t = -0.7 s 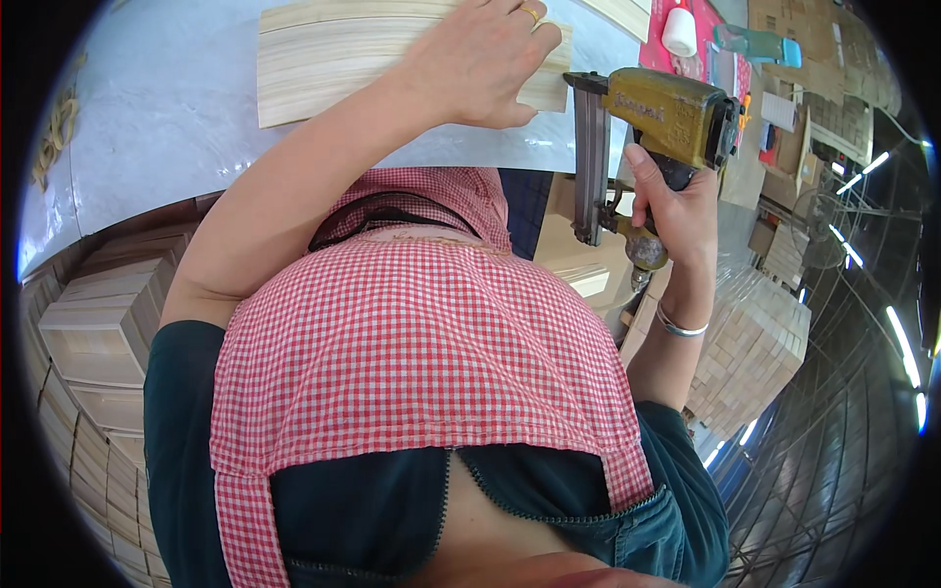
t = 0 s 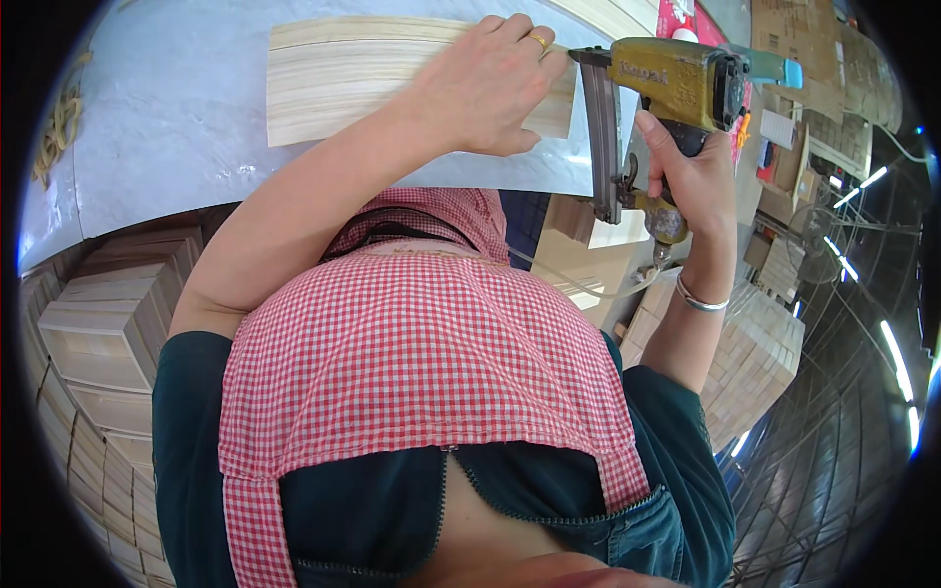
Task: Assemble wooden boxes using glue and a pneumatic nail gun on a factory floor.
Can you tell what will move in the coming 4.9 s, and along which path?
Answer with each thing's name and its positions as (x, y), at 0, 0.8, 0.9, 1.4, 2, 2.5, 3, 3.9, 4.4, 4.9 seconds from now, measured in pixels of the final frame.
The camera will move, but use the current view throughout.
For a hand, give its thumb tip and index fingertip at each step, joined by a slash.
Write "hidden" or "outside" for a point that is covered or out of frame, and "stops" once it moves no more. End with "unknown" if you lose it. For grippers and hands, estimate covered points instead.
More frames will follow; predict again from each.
light wooden box: (419, 81) (433, 70) (463, 71) (496, 73) (496, 75) (494, 58) (487, 56) (465, 59) (453, 64) (476, 65)
yellow pneumatic nail gun: (665, 103) (664, 147) (661, 156) (630, 167) (643, 184) (560, 163) (548, 160) (526, 89) (563, 53) (556, 29)
left hand: (520, 115)/(538, 63) (367, 124)/(361, 63) (404, 103)/(406, 49) (444, 109)/(437, 57) (403, 117)/(401, 59) (410, 113)/(413, 45) (413, 110)/(415, 43) (416, 107)/(413, 17) (408, 56)/(389, 6) (422, 31)/(399, 26)
right hand: (641, 118)/(647, 145) (646, 167)/(649, 182) (638, 177)/(641, 188) (603, 198)/(610, 207) (609, 197)/(608, 210) (526, 203)/(546, 204) (509, 206)/(530, 190) (490, 140)/(518, 121) (524, 106)/(559, 78) (522, 72)/(549, 63)

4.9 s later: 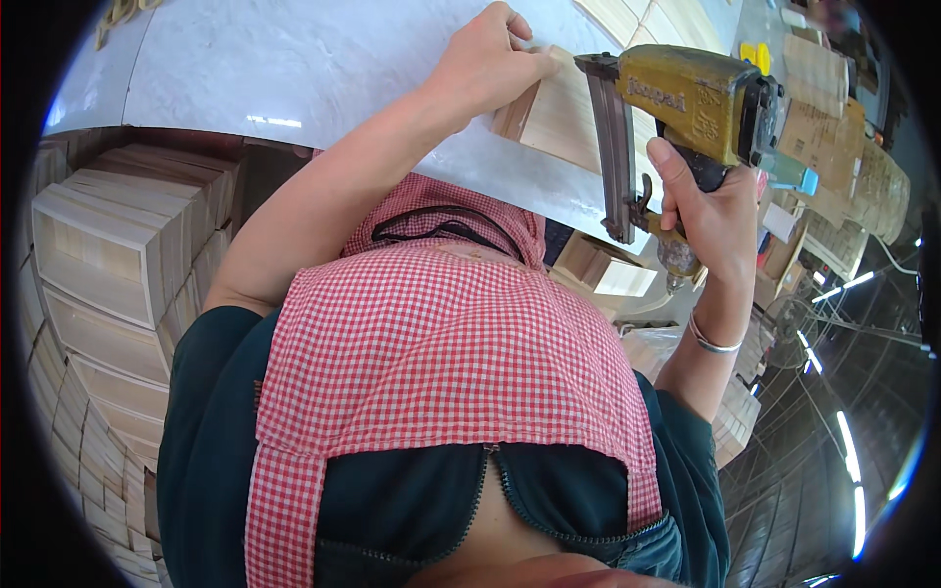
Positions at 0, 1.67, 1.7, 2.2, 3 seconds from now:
light wooden box: (585, 115) (606, 127) (606, 129) (604, 131) (265, 47)
yellow pneumatic nail gun: (679, 125) (709, 170) (709, 171) (730, 198) (695, 190)
left hand: (553, 67)/(529, 51) (579, 148)/(623, 97) (579, 149)/(623, 97) (574, 146)/(622, 97) (255, 84)/(239, 73)
right hand: (649, 150)/(658, 145) (691, 182)/(691, 188) (692, 181)/(691, 187) (716, 201)/(713, 211) (697, 199)/(711, 200)

